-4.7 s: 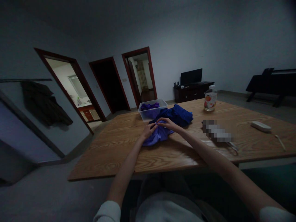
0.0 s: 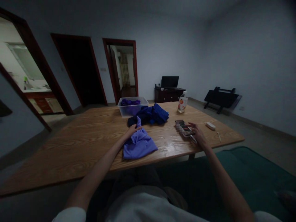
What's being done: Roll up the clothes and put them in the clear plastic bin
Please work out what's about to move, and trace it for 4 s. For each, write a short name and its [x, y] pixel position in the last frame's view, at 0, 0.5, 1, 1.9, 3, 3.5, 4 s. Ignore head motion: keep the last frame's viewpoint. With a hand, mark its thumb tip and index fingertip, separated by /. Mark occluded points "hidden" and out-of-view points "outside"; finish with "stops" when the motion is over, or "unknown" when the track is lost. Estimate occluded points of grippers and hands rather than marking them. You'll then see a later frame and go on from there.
right hand: [192, 128]/[188, 124] [191, 129]/[191, 122] [189, 131]/[190, 122] [188, 132]/[189, 122] [189, 130]/[189, 122] [191, 129]/[189, 123] [181, 125]/[178, 124]

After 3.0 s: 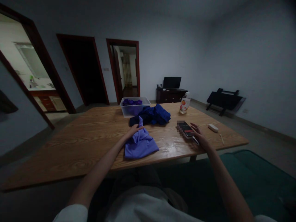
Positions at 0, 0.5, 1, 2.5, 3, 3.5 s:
right hand: [191, 132]/[192, 123] [194, 130]/[191, 124] [183, 126]/[180, 125] [192, 126]/[191, 120] [196, 132]/[199, 123] [196, 131]/[200, 122]

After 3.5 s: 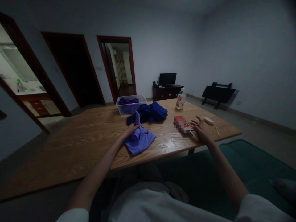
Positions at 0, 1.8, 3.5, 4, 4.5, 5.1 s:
light purple garment: [139, 139] [139, 132] [134, 133] [134, 133] [134, 136] [138, 134]
left hand: [141, 125]/[140, 126] [135, 121]/[138, 122] unknown
right hand: [192, 126]/[196, 117] [143, 113]/[140, 112] [141, 118]/[139, 112] [140, 116]/[137, 115] [138, 123]/[136, 120] [141, 120]/[137, 118]

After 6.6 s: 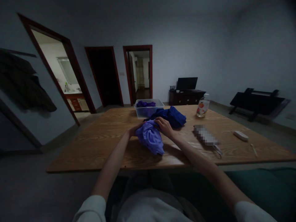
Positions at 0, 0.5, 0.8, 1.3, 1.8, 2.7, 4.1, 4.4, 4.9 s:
light purple garment: [151, 136] [152, 135] [152, 135] [150, 136] [151, 136] [147, 137] [145, 133] [147, 129] [148, 128]
right hand: [154, 126]/[153, 123] [156, 124]/[155, 121] [156, 125]/[155, 122] [155, 128]/[154, 125] [155, 133]/[153, 126] [153, 133]/[151, 128] [152, 132]/[151, 127] stops

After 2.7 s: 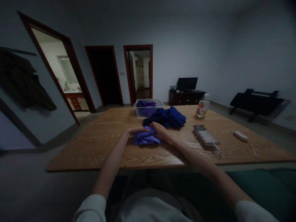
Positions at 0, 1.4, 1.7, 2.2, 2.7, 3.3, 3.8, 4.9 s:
light purple garment: [147, 137] [145, 132] [146, 129] [147, 128] [146, 129] [147, 128] [147, 128] [149, 126]
left hand: [149, 131]/[149, 132] [148, 129]/[149, 132] [149, 132]/[150, 124] [150, 131]/[150, 122] [148, 125]/[150, 130] [148, 122]/[150, 127] [145, 120]/[151, 129] [147, 121]/[149, 127]
right hand: [153, 133]/[151, 128] [152, 132]/[151, 127] [152, 132]/[150, 123] [153, 130]/[152, 125] [153, 130]/[152, 122] [155, 129]/[152, 122] [156, 127]/[151, 121] [155, 124]/[152, 121]

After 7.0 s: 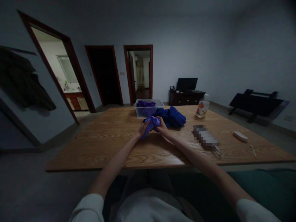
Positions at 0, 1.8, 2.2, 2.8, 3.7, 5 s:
left hand: [149, 120]/[152, 128] [154, 126]/[150, 117] [156, 130]/[149, 115] [156, 131]/[152, 117] [158, 136]/[153, 117] [153, 131]/[150, 120]
right hand: [153, 126]/[156, 118] [157, 120]/[149, 125] unknown

